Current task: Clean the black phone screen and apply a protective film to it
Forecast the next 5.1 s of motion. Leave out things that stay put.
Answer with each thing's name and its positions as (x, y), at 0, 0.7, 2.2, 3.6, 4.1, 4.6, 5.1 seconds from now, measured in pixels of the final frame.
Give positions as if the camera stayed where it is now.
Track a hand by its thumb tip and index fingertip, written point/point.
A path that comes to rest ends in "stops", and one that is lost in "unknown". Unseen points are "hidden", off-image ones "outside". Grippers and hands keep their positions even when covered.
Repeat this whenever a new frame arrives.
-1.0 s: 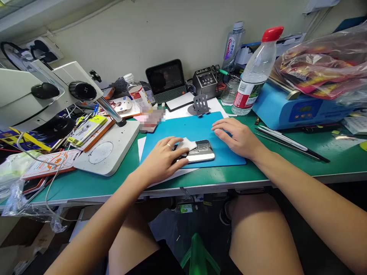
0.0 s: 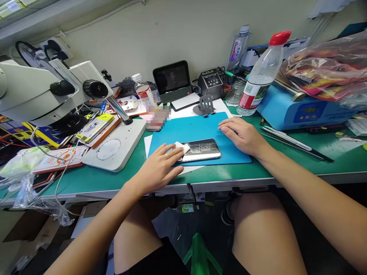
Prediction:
white cleaning wipe: (181, 149) (182, 150) (207, 147) (180, 151) (188, 148) (179, 149) (197, 142)
left hand: (183, 167)/(187, 153) (190, 170)/(191, 152) (226, 173)/(214, 148) (200, 173)/(190, 151) (204, 171)/(197, 149) (194, 169)/(189, 149) (213, 159)/(214, 142)
right hand: (222, 128)/(217, 131) (222, 127)/(217, 132) (220, 129)/(216, 132) (219, 132)/(218, 134) (219, 135)/(216, 134) (187, 156)/(179, 150) (196, 152)/(192, 142)

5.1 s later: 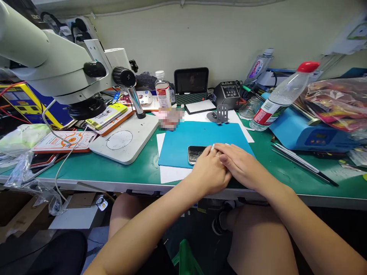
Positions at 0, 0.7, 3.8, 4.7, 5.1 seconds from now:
white cleaning wipe: (214, 148) (195, 150) (210, 152) (214, 149) (221, 152)
left hand: (231, 168)/(231, 151) (192, 171)/(205, 158) (228, 173)/(217, 155) (221, 170)/(223, 152) (230, 181)/(231, 158)
right hand: (218, 158)/(210, 147) (193, 171)/(197, 151) outside/(300, 265) (203, 164)/(204, 147) (215, 176)/(215, 153)

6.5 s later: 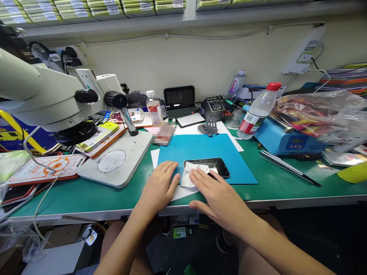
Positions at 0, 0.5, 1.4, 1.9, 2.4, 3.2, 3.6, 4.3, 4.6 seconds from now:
white cleaning wipe: (193, 174) (188, 171) (217, 171) (208, 177) (207, 177) (201, 164) (210, 169) (197, 164) (204, 177)
right hand: (188, 201)/(188, 174) (177, 210)/(181, 173) (209, 200)/(210, 173) (205, 203)/(201, 178) (205, 198)/(202, 176) (189, 184)/(196, 164) (202, 188)/(203, 169) (187, 183)/(192, 164) (196, 199)/(198, 177)

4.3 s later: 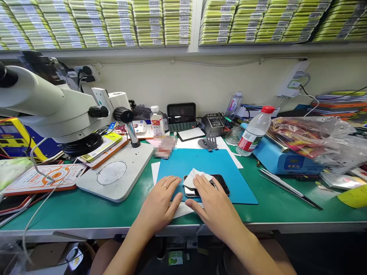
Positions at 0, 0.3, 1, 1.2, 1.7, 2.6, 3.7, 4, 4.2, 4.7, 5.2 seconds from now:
white cleaning wipe: (196, 180) (203, 194) (196, 177) (199, 187) (197, 193) (214, 181) (195, 180) (200, 177) (192, 179) (207, 186) (191, 194)
left hand: (180, 193)/(183, 180) (183, 195)/(184, 181) (182, 194)/(184, 181) (183, 194)/(184, 181) (182, 195)/(186, 182) (181, 198)/(186, 184) (199, 209)/(194, 181) (217, 209)/(200, 176) (205, 217)/(191, 179) (233, 239)/(206, 188) (212, 234)/(186, 187)
right hand: (186, 200)/(192, 179) (195, 219)/(198, 194) (186, 194)/(192, 177) (188, 212)/(194, 186) (187, 221)/(191, 192) (197, 205)/(207, 179) (184, 209)/(187, 182) (194, 200)/(190, 178) (178, 205)/(181, 181) (200, 212)/(201, 186) (187, 219)/(185, 191)

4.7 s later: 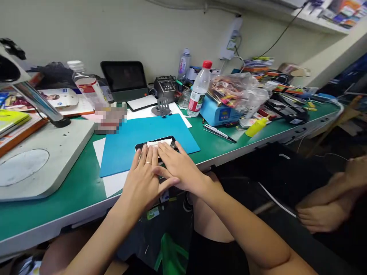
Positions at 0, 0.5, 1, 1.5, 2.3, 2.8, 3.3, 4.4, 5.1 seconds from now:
white cleaning wipe: (159, 145) (143, 156) (162, 149) (161, 153) (148, 154) (151, 144) (141, 160) (154, 148) (165, 140)
left hand: (180, 178)/(159, 148) (162, 181)/(139, 152) (186, 164)/(169, 142) (182, 166)/(171, 149) (163, 166)/(158, 149) (167, 161)/(163, 144) (146, 175)/(147, 156) (151, 162)/(159, 150) (165, 148)/(169, 141)
right hand: (152, 168)/(154, 147) (140, 179)/(138, 155) (182, 178)/(179, 160) (195, 189)/(194, 172) (179, 177)/(171, 167) (159, 154)/(153, 151) (162, 171)/(164, 149) (184, 163)/(186, 146) (181, 167)/(186, 144)

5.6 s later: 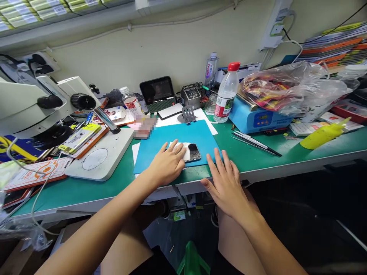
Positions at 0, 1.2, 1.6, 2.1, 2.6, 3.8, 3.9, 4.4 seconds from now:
white cleaning wipe: (181, 151) (179, 150) (178, 158) (174, 154) (170, 159) (186, 154) (182, 156) (187, 154)
left hand: (182, 159)/(186, 150) (196, 160)/(183, 146) (194, 172)/(186, 155) (195, 165)/(185, 156) (185, 174)/(181, 158) (187, 165)/(195, 155) (185, 165)/(194, 156) (188, 167)/(196, 155)
right hand: (200, 178)/(206, 153) (197, 184)/(200, 154) (198, 189)/(203, 157) (199, 184)/(201, 157) (197, 179)/(202, 155) stops

